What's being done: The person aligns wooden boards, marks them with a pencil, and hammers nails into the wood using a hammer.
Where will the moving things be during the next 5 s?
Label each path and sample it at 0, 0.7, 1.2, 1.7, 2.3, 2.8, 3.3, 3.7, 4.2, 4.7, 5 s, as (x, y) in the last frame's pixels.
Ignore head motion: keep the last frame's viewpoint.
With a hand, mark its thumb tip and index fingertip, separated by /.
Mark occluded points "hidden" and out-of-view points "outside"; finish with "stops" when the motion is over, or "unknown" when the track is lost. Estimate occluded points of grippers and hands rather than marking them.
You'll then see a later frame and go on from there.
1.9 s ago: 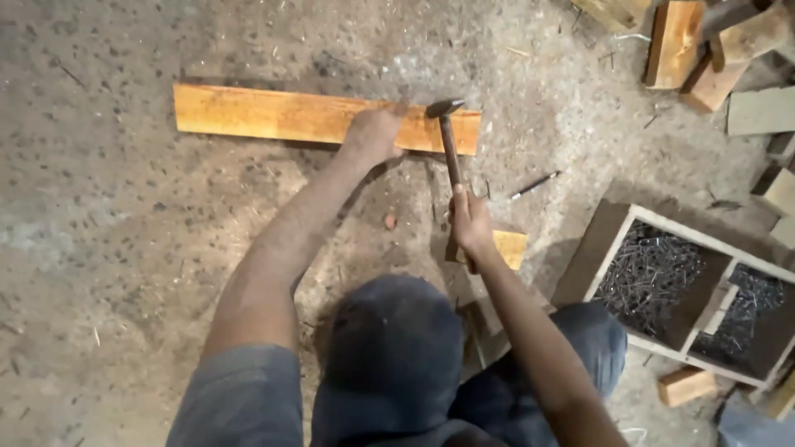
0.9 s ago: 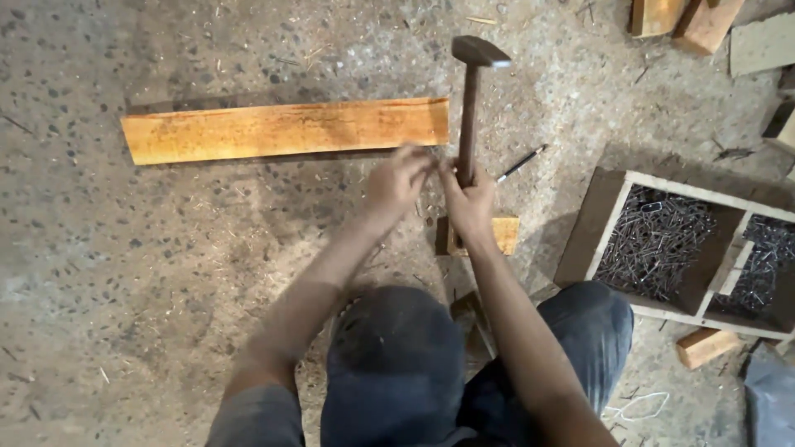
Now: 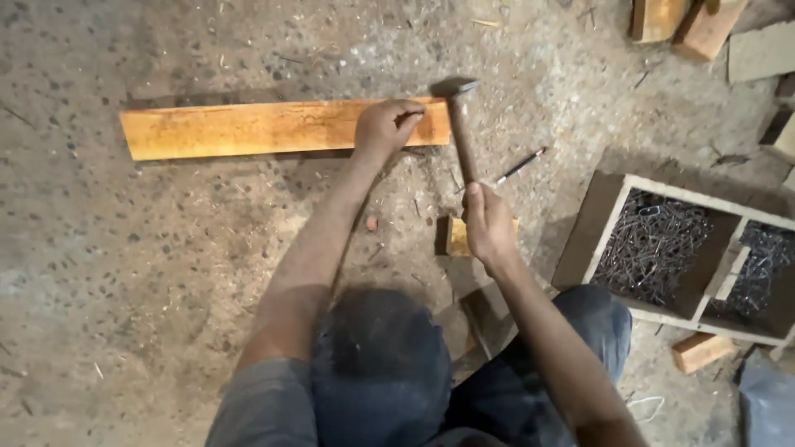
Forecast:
hammer with wooden handle: (465, 155) (474, 133) (456, 165) (473, 161) (456, 165) (448, 170) (497, 89) (444, 232) (401, 251) (426, 258) (426, 258)
long orange wooden plank: (286, 128) (285, 125) (285, 131) (285, 131) (285, 131) (285, 131) (285, 130) (290, 131) (345, 124) (462, 136) (458, 137)
small yellow wooden block: (478, 237) (478, 237) (478, 237) (478, 237) (478, 237) (478, 237) (478, 237) (478, 237) (478, 237) (421, 207) (316, 188)
handful of nails: (409, 118) (380, 100) (411, 167) (426, 186) (395, 133) (390, 128) hidden hidden hidden hidden hidden
left hand: (421, 112)/(419, 105) (390, 89)/(392, 90) (397, 142)/(411, 145) (411, 163)/(428, 173) (407, 130)/(407, 123) (401, 125)/(400, 119) (372, 104)/(377, 111) (379, 113)/(383, 118) (388, 146)/(379, 92) (410, 220)/(397, 210) (301, 200)/(282, 194)
right hand: (474, 184)/(467, 206) (476, 169)/(464, 198) (429, 197)/(432, 194) (447, 193)/(448, 200) (463, 204)/(451, 218) (458, 195)/(455, 217) (500, 145)/(481, 182) (449, 256)/(450, 263) (452, 255)/(457, 244) (431, 230)/(447, 181) (431, 170)/(444, 108)

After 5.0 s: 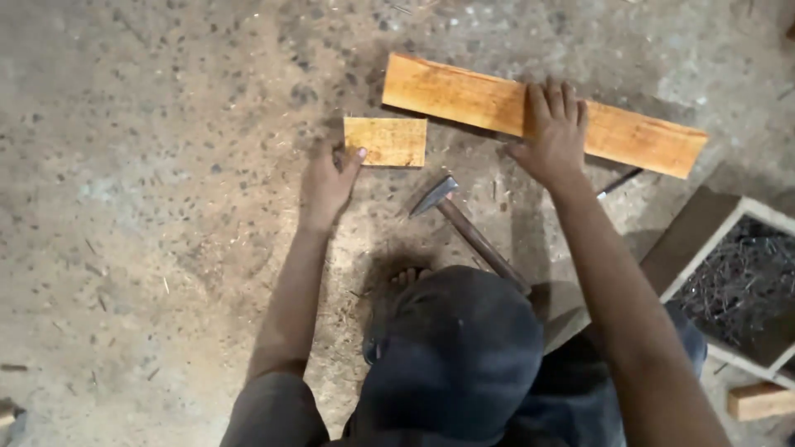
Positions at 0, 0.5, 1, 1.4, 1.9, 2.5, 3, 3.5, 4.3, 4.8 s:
hammer with wooden handle: (472, 236) (472, 236) (472, 236) (472, 236) (472, 236) (472, 236) (472, 236) (472, 236) (453, 173) (475, 200)
long orange wooden plank: (544, 114) (538, 105) (526, 133) (514, 141) (511, 142) (511, 149) (542, 135) stops
small yellow wooden block: (385, 142) (384, 139) (428, 102) (404, 149) hidden hidden hidden hidden hidden hidden
left hand: (364, 151)/(346, 142) (371, 168)/(350, 113) (404, 145)/(378, 87) (401, 141)/(388, 84) (393, 144)/(389, 125) (379, 149)/(374, 134) (415, 184)/(430, 188) (437, 211)/(442, 206) (411, 130)/(410, 119) (403, 133)/(403, 120)
right hand: (505, 146)/(537, 79) (532, 132)/(554, 79) (512, 159)/(521, 108) (432, 152)/(438, 80) (433, 153)/(443, 98) (420, 159)/(443, 91) (430, 226)/(439, 221) (448, 204)/(453, 203) (453, 201)/(447, 206) (477, 221)/(484, 221)

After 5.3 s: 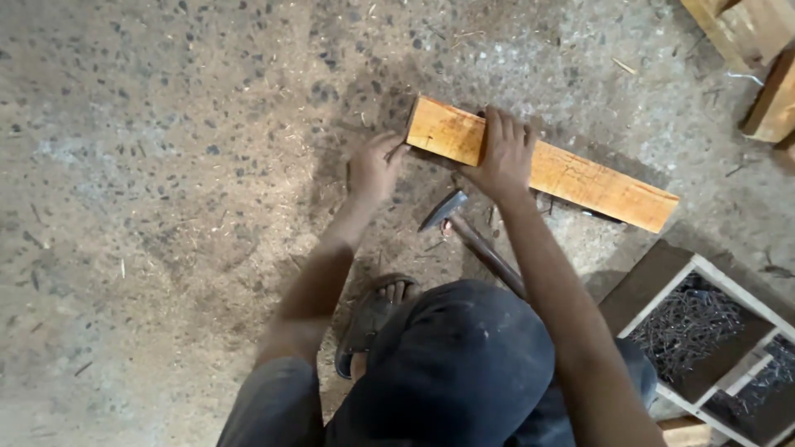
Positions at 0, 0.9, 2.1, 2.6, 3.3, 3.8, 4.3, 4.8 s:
hammer with wooden handle: (482, 246) (482, 246) (464, 194) (473, 171) (478, 197) (488, 206) (506, 177) (503, 189)
handful of nails: hidden hidden hidden hidden hidden (455, 211) (451, 128) hidden
left hand: (404, 148)/(400, 137) (405, 145)/(402, 122) (427, 152)/(434, 96) (428, 148)/(434, 96) (421, 159)/(407, 113) (449, 190)/(460, 192) (464, 133)/(464, 126) (462, 132)/(461, 125)
right hand: (453, 169)/(492, 106) (454, 166)/(482, 114) (469, 217)/(455, 233) (479, 198)/(465, 216) (461, 222)/(452, 233) (463, 236)/(469, 239) (501, 204)/(488, 212) (501, 217)/(484, 232)

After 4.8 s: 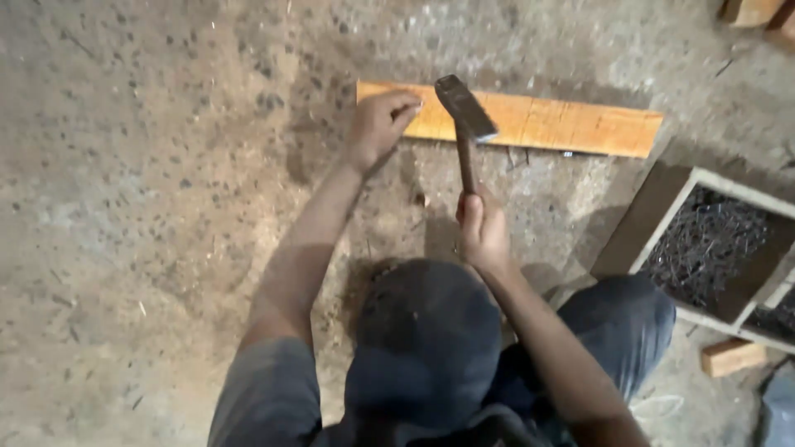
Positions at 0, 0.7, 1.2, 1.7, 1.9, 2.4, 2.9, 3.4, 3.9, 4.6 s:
hammer with wooden handle: (467, 168) (502, 191) (458, 163) (465, 152) (458, 140) (420, 165) (447, 134) (429, 159) (440, 171) (463, 147)
long orange wooden plank: (509, 120) (506, 136) stops
handful of nails: hidden hidden (425, 187) (418, 172) (406, 169) hidden hidden hidden (421, 193) hidden
left hand: (416, 118)/(414, 110) (386, 96)/(393, 97) (412, 156)/(425, 155) (405, 154)/(419, 153) (417, 168)/(419, 160) (383, 120)/(385, 109) (380, 157)/(364, 95) (386, 126)/(371, 75) (407, 168)/(420, 162) (415, 139)/(425, 130)
right hand: (467, 198)/(457, 216) (459, 208)/(454, 217) (438, 197)/(441, 201) (431, 183)/(433, 185) (429, 169)/(431, 173) (434, 185)/(431, 202) (451, 171)/(439, 195) (432, 188)/(429, 201) (423, 208)/(429, 203) (452, 181)/(452, 185)

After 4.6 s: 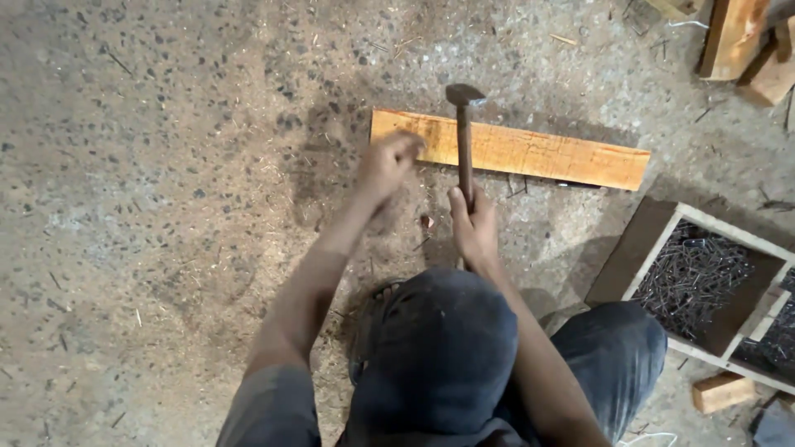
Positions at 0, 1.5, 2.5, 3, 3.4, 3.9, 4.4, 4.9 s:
hammer with wooden handle: (465, 161) (408, 180) (487, 203) (474, 256) stops
long orange wooden plank: (509, 150) (499, 148) (498, 140) stops
black pencil: (579, 185) (579, 185) (579, 185) (579, 185) (587, 170) (589, 174) (568, 198) (523, 152)
left hand: (419, 153)/(428, 145) (375, 101)/(376, 98) (368, 100)/(359, 97) (428, 120)/(424, 109) (443, 112)/(442, 105) stops
right hand: (453, 193)/(453, 197) (445, 191)/(456, 195) (492, 220)/(491, 220) (561, 194)/(567, 183) (571, 183)/(576, 178) (571, 188)/(579, 176) (543, 203)/(552, 200) (501, 161)/(502, 159)

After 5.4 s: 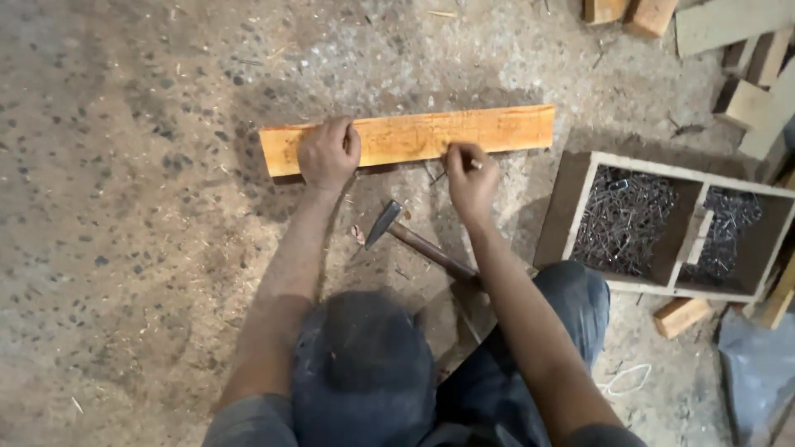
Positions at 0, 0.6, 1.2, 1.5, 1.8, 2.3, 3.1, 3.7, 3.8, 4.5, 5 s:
long orange wooden plank: (411, 138) (410, 138) (438, 160) outside outside stops
black pencil: (467, 158) (481, 159) (419, 120) (411, 114) (404, 107) (392, 97) (491, 155) (638, 1) outside outside outside
long yellow plank with dark knot: outside outside outside outside outside (199, 85) (333, 142) (342, 71) (354, 63) (368, 48) (364, 73)
left hand: (352, 126)/(348, 119) (351, 127)/(348, 121) (240, 156)/(233, 150) (242, 136)/(222, 126) (247, 147)/(229, 136) (208, 154)/(189, 146) (313, 165)/(299, 117) (442, 73)/(435, 72) (444, 69)/(436, 69) (443, 63)/(435, 71) (441, 100)/(433, 102)
right hand: (450, 152)/(450, 153) (466, 157)/(463, 159) (420, 180)/(422, 126) outside outside (408, 139)/(402, 121) (477, 158)/(493, 140) (583, 28)/(602, 17) (593, 2)/outside outside outside

